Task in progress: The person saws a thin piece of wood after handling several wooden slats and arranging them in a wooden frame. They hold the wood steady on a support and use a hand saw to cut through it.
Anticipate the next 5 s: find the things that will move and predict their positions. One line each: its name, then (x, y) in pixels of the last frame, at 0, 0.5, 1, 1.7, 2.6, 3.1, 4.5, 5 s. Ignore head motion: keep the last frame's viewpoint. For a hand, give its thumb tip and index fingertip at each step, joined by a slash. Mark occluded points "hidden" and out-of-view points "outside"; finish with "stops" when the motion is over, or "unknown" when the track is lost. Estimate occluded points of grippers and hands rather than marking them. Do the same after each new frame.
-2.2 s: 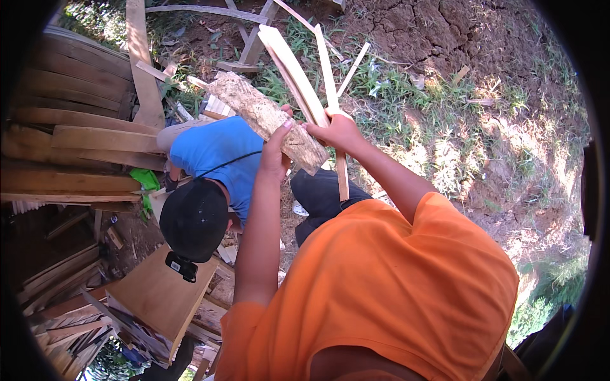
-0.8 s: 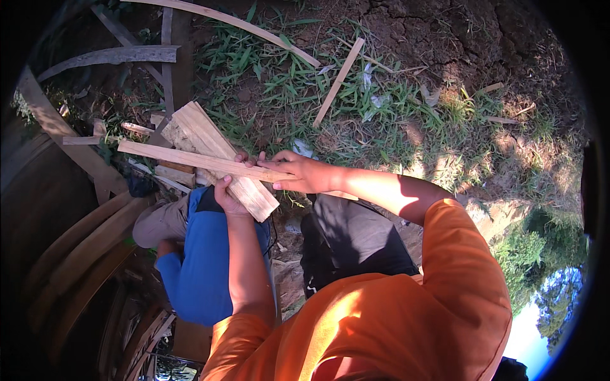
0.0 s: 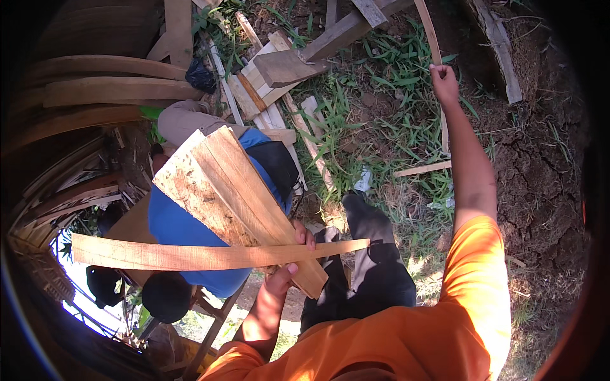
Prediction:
bundle of short wooden boards: (238, 205) (266, 298) (244, 343) (261, 342) (260, 332) (246, 326) (188, 309) (189, 306)
long thin wooden slat: (219, 257) (308, 339) (278, 359) (256, 334) (254, 323) (240, 320) (182, 305) (184, 300)
long thin wooden slat: (437, 62) (445, 177) (342, 271) (227, 314) (210, 287) (199, 282) (130, 297) (131, 299)
left hand: (298, 268)/(298, 234) (272, 340)/(258, 311) (262, 362)/(239, 348) (281, 349)/(268, 346) (274, 338)/(266, 336) (257, 330)/(252, 329) (189, 307)/(192, 310) (189, 305)/(193, 306)
right hand: (428, 65)/(433, 69) (439, 180)/(443, 175) (342, 256)/(341, 255) (238, 320)/(239, 311) (213, 289)/(220, 285) (199, 281)/(206, 280) (133, 305)/(135, 296) (132, 304)/(135, 298)

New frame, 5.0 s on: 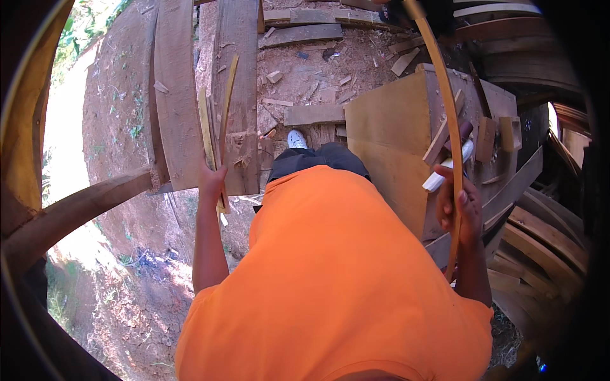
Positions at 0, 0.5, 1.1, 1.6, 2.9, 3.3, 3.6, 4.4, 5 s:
bundle of short wooden boards: (209, 141) (192, 163) (210, 68) (213, 60) (208, 59) (222, 94) (237, 93) (199, 107) (171, 67)
long thin wooden slat: (225, 119) (201, 140) (216, 71) (213, 68) (236, 70) (238, 86) (242, 96) (187, 26) (214, 9)
long thin wooden slat: (455, 138) (465, 54) (399, 6) (375, 8) outside (217, 22) (216, 71) (176, 3) outside
left hand: (224, 167)/(208, 150) (221, 185)/(204, 176) (232, 115)/(209, 111) (230, 97)/(210, 99) (251, 91)/(216, 98) (262, 95)/(253, 124) (278, 90)/(271, 123) (247, 109)/(229, 136) (207, 50)/(199, 72)
right hand: (463, 191)/(437, 169) (449, 3)/(423, 6) outside outside outside (244, 4)/(238, 3) (239, 45)/(228, 44) outside outside

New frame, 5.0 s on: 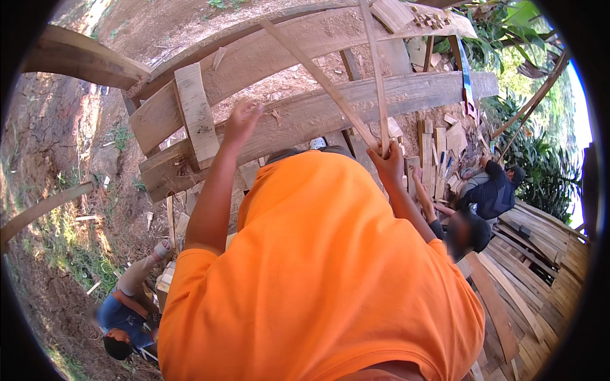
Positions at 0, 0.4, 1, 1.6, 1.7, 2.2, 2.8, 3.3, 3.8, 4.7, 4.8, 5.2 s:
long thin wooden slat: (326, 86) (242, 74) (248, 54) (252, 87) (254, 89) (254, 79) (232, 31) (248, 51) (276, 71) (294, 152) (296, 156) (277, 140)
long thin wooden slat: (377, 76) (303, 66) (312, 63) (279, 95) (255, 105) (236, 90) (249, 63) (252, 58) (276, 76) (294, 154) (297, 158) (293, 154)
left hand: (261, 107)/(241, 99) (272, 86)/(277, 76) (287, 100)/(290, 94) (275, 100)/(277, 104) (259, 93)/(263, 96) (235, 82)/(239, 86) (223, 42)/(228, 32) (239, 62)/(255, 47) (176, 70)/(182, 60) (153, 205)/(143, 210) (149, 216)/(145, 212) (142, 210)/(143, 191)
right hand: (368, 151)/(380, 149) (329, 124)/(342, 116) (308, 104)/(319, 106) (324, 100)/(326, 101) (360, 92)/(354, 94) (364, 124)/(371, 117) (306, 103)/(308, 98) (330, 114)/(332, 103) (374, 133)/(370, 129) (394, 132)/(384, 124) (395, 134)/(384, 126) (385, 136)/(377, 128)

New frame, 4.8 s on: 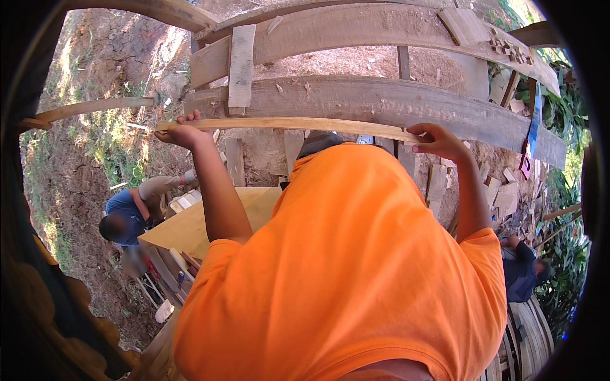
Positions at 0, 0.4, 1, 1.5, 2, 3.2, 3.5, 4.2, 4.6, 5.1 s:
long thin wooden slat: (291, 123) (285, 105) (303, 104) (285, 107) (274, 95) (323, 98) (301, 102) (292, 113) (298, 107) (293, 105)
long thin wooden slat: (291, 125) (296, 122) (304, 108) (286, 112) (275, 100) (321, 100) (300, 105) (291, 115) (297, 110) (294, 107)
left hand: (161, 129)/(163, 127) (163, 125)/(172, 112) (164, 91)/(172, 88) (157, 101)/(163, 86) (149, 97)/(154, 78) (147, 4)/(161, 2) (129, 35)/(145, 38) (148, 92)/(158, 93) (177, 75)/(149, 91) (354, 137)/(351, 124)
right hand: (414, 145)/(410, 134) (403, 143)/(402, 134) (406, 138)/(414, 129) (412, 138)/(418, 145) (424, 142)/(426, 151) (388, 161)/(388, 168) (385, 154)/(385, 159) (381, 151)/(383, 148) (386, 157)/(387, 155) (387, 155)/(388, 156)

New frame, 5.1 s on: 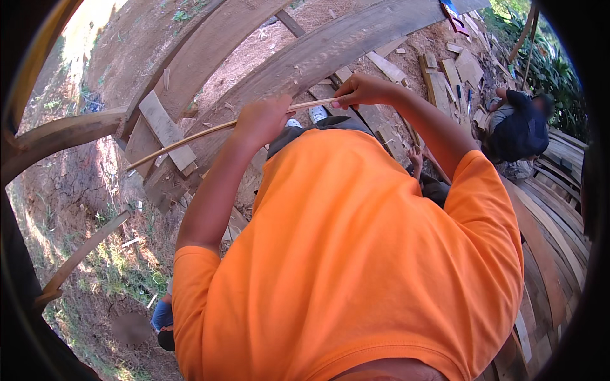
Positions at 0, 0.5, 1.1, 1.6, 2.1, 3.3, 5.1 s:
long thin wooden slat: (224, 127) (242, 144) (237, 168) (239, 160) (239, 175) (197, 237) (215, 184)
long thin wooden slat: (226, 128) (243, 146) (238, 169) (239, 158) (239, 173) (197, 236) (217, 184)
hand saw with red handle and dark blade: hidden hidden (267, 359) (267, 359) (267, 359) (267, 359) (97, 132)
left hand: (294, 112)/(284, 105) (273, 125)/(263, 137) (274, 128)/(267, 117) (235, 102)/(231, 105) (229, 121)/(225, 124) (158, 228)/(149, 227) (220, 175)/(213, 178)
right hand: (334, 105)/(336, 107) (314, 92)/(310, 84) (292, 83)/(294, 80) (124, 197)/(128, 191) (204, 318)/(206, 317) (219, 355)/(217, 354) (100, 83)/(95, 70)

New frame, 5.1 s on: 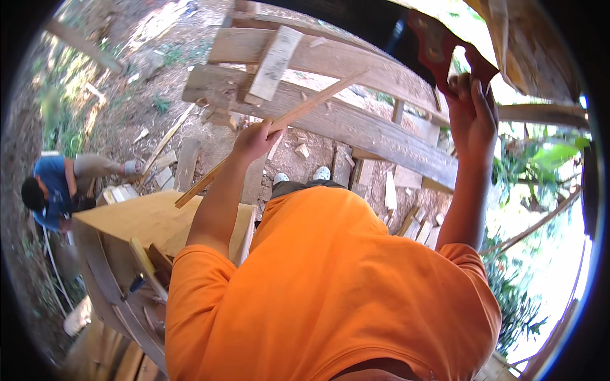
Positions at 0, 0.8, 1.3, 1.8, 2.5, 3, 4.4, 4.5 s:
long thin wooden slat: (267, 130) (321, 113) (328, 109) (332, 98) (335, 91) (338, 102) stops
long thin wooden slat: (268, 132) (321, 115) (328, 110) (332, 99) (335, 92) (338, 103) stops
hand saw with red handle and dark blade: (396, 30) (422, 136) (430, 151) (434, 164) (426, 171) (413, 170) (397, 149) (397, 149)
left hand: (281, 131)/(270, 126) (325, 118)/(310, 117) (332, 113)/(319, 106) (335, 104)/(326, 92) (337, 98)/(327, 91) (338, 108)/(331, 100) (347, 105)/(337, 104) (347, 105)/(338, 104)
right hand: (477, 80)/(467, 63) (452, 177)/(451, 174) (462, 179)/(454, 181) (465, 187)/(457, 189) (470, 195)/(449, 189) (456, 189)/(447, 185) (437, 143)/(437, 151) (437, 143)/(437, 150)

